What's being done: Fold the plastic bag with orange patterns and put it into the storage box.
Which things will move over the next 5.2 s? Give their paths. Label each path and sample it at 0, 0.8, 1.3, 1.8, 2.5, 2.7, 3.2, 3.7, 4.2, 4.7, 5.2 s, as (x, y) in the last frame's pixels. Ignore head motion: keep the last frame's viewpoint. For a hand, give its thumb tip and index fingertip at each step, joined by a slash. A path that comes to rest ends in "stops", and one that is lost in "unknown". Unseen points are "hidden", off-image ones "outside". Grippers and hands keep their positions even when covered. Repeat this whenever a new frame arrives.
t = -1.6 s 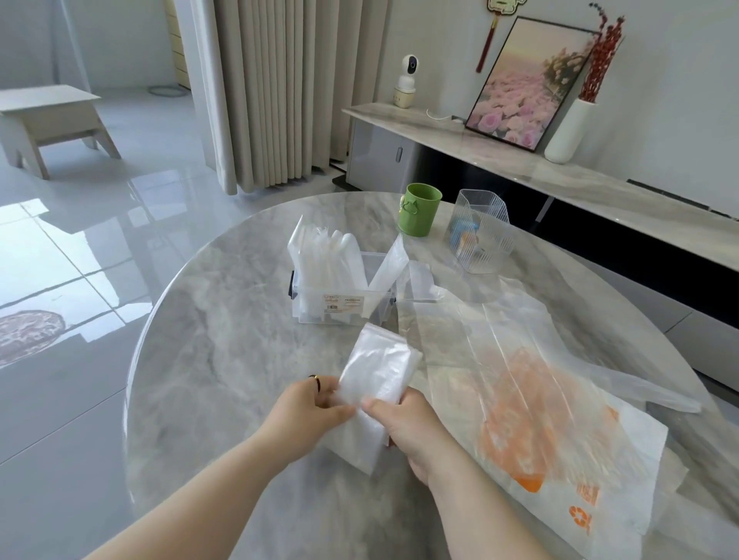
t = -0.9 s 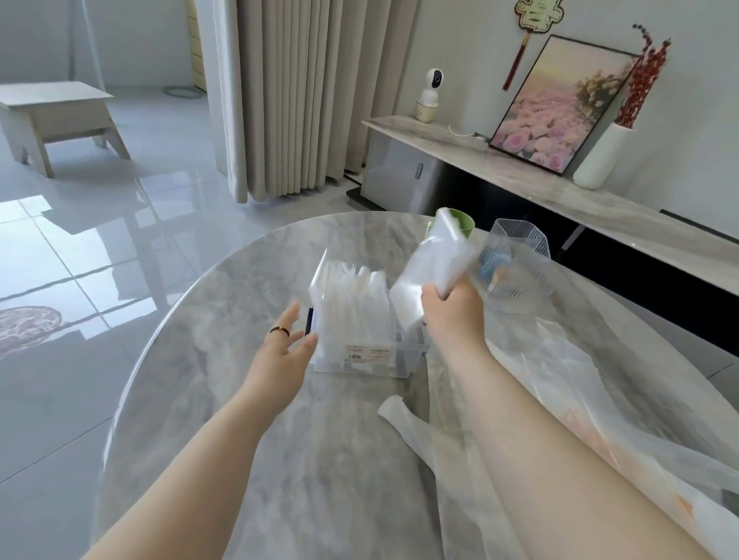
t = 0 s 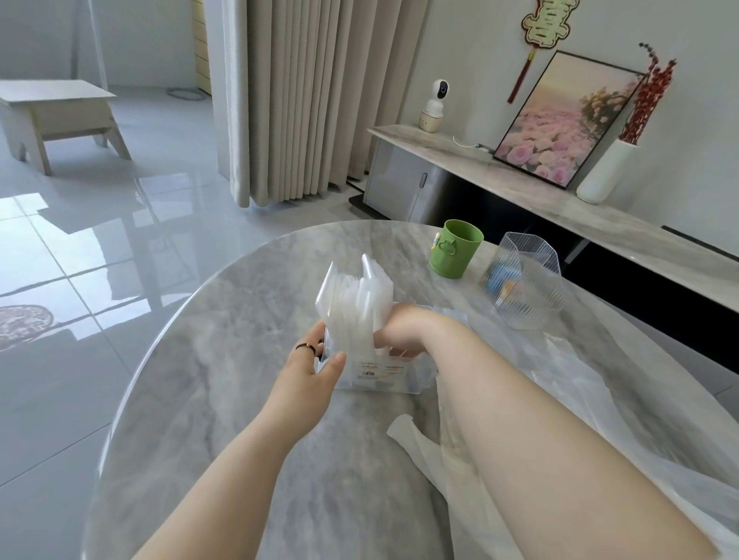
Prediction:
folded translucent plastic bag: (376, 309) (410, 336) hidden hidden hidden hidden hidden hidden hidden hidden hidden
clear plastic bag with handles: (589, 410) (589, 410) (589, 410) (589, 410) (589, 484) (570, 488) outside outside outside outside outside
left hand: (344, 345)/(354, 310) (298, 348)/(283, 320) (388, 521)/(407, 512) (421, 549)/(433, 516) (425, 550)/(438, 519) (435, 548)/(449, 491) outside outside (320, 499)/(308, 460) (396, 539)/(356, 518) (376, 550)/(367, 516)
right hand: (368, 342)/(367, 337) (477, 368)/(467, 341) outside/(472, 521) (495, 557)/(496, 526) (571, 555)/(558, 536) outside/(572, 544) outside outside outside outside outside

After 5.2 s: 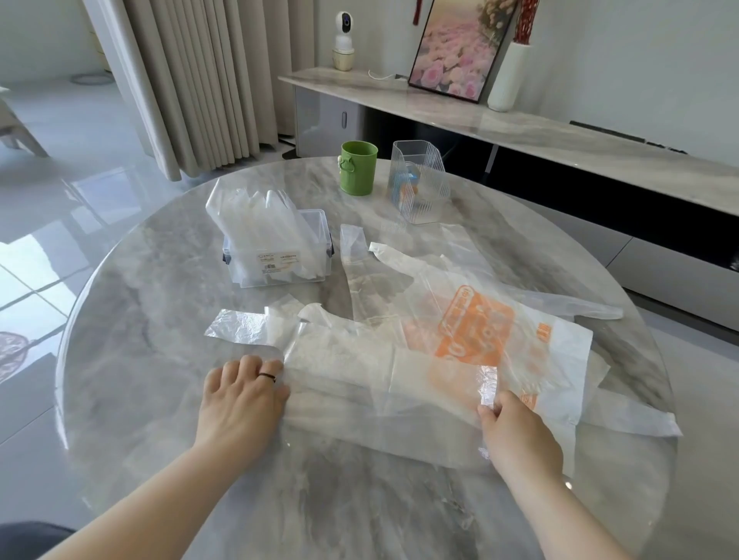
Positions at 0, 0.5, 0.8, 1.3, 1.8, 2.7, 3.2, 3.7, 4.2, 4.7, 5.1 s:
clear plastic bag with handles: (375, 398) (386, 401) (382, 400) (382, 405) (381, 404) (361, 454) (370, 454) (376, 454) (377, 454) (363, 491) (373, 500)
left hand: (279, 372)/(276, 358) (351, 404)/(346, 415) (353, 415)/(340, 428) (358, 417)/(343, 413) (345, 478)/(352, 467) (274, 413)/(273, 426) (289, 385)/(286, 377) (357, 426)/(346, 450) (361, 432)/(347, 452) (346, 438)/(356, 414) (361, 465)/(360, 430)
right hand: (488, 397)/(496, 420) (485, 392)/(495, 409) (479, 395)/(495, 367) (427, 461)/(460, 408) (414, 453)/(418, 475) (472, 444)/(491, 475) (471, 426)/(483, 451) (465, 474)/(480, 456) (400, 476)/(419, 478) (447, 456)/(452, 447) (448, 453)/(468, 460)

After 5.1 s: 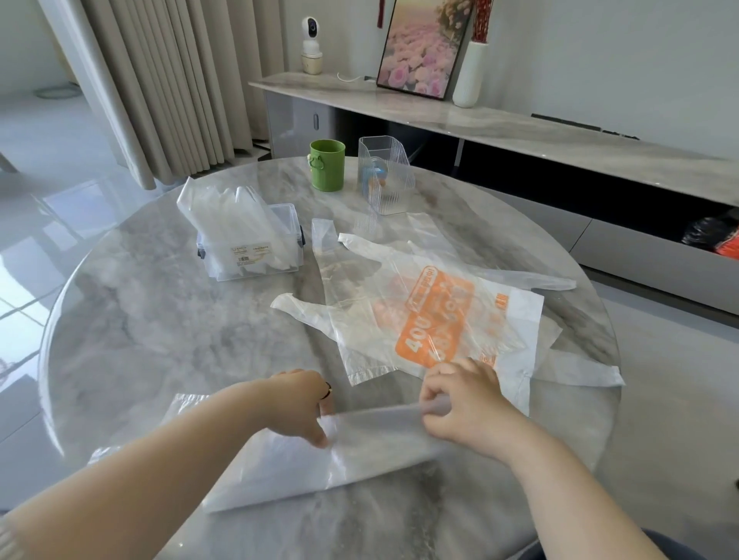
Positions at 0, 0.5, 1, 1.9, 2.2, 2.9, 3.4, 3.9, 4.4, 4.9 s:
clear plastic bag with handles: (341, 450) (285, 419) (283, 396) (291, 404) (282, 386) (274, 363) (267, 369) (269, 368) (263, 354) (271, 349)
left hand: (335, 429)/(335, 402) (291, 383)/(285, 392) (262, 344)/(267, 346) (261, 452)/(296, 391) (291, 434)/(296, 428) (271, 404)/(248, 406) (253, 399)/(250, 399) (267, 391)/(252, 388) (273, 435)/(276, 417) (272, 446)/(275, 437)
right hand: (410, 408)/(424, 410) (340, 418)/(339, 373) (296, 426)/(322, 366) (316, 451)/(325, 389) (319, 425)/(315, 380) (316, 379)/(297, 379) (293, 406)/(290, 389) (296, 375)/(286, 360) (273, 354)/(265, 356) (279, 355)/(275, 338)

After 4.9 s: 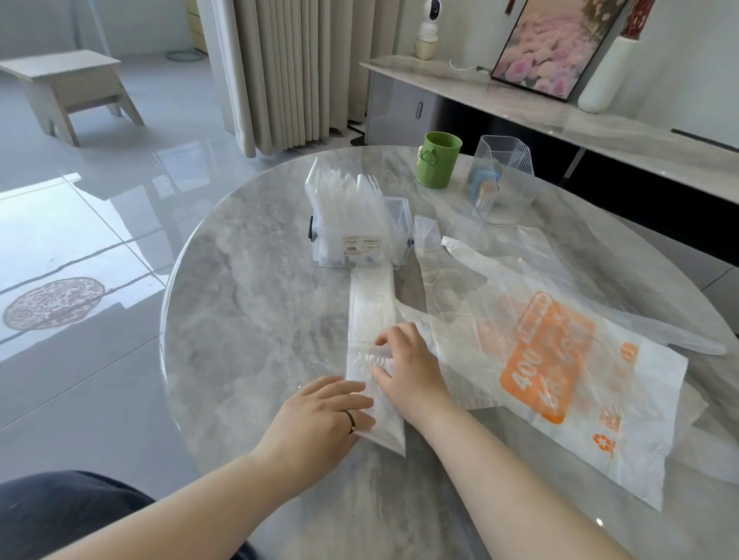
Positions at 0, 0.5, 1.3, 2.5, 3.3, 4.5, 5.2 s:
clear plastic bag with handles: (372, 352) (377, 347) (336, 377) (345, 402) (337, 419) (359, 205) (362, 206)
left hand: (362, 455)/(369, 449) (380, 401)/(386, 407) (302, 342)/(297, 359) (341, 345)/(347, 329) (330, 363)/(321, 348) (280, 241)/(286, 235) (293, 250)/(299, 246)
right hand: (377, 359)/(374, 340) (413, 404)/(375, 374) (368, 371)/(373, 396) (366, 390)/(376, 400) (351, 410)/(362, 406) (379, 215)/(385, 203) (376, 213)/(387, 207)

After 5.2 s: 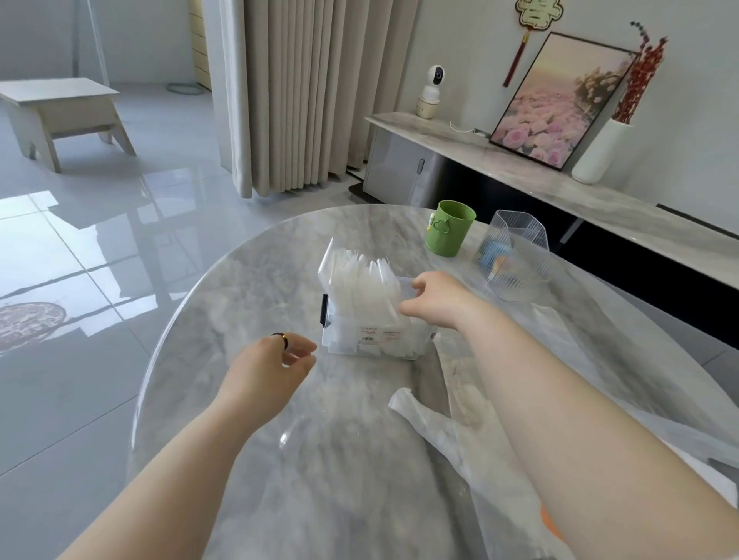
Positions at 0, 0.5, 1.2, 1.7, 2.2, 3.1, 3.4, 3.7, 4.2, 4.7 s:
clear plastic bag with handles: (389, 300) (412, 313) hidden hidden hidden hidden hidden hidden hidden hidden
clear plastic bag with handles: (508, 427) (508, 427) (540, 440) (543, 537) (459, 558) (456, 528) (468, 538) (471, 521) (469, 507) (457, 544)
left hand: (306, 345)/(312, 337) (397, 417)/(407, 424) (461, 492)/(480, 414) outside outside (385, 435)/(376, 395) outside outside (431, 475)/(411, 432) (408, 505)/(408, 468)
right hand: (401, 304)/(410, 292) (482, 475)/(495, 436) (503, 543)/outside outside outside outside outside outside outside outside

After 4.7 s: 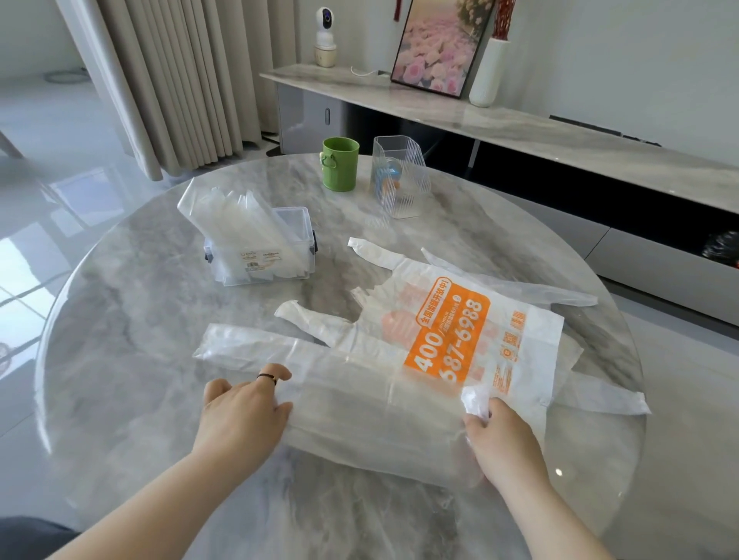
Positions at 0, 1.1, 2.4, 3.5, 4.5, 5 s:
clear plastic bag with handles: (364, 413) (370, 422) (375, 403) (339, 428) (361, 435) (357, 434)
left hand: (284, 373)/(286, 349) (338, 416)/(355, 352) (307, 474)/(324, 463) (266, 393)/(273, 376) (344, 450)/(346, 434) (355, 439)/(358, 398)
right hand: (471, 406)/(480, 424) (461, 409)/(463, 368) (429, 462)/(419, 485) (456, 428)/(458, 428) (470, 417)/(473, 433) (384, 443)/(379, 397)

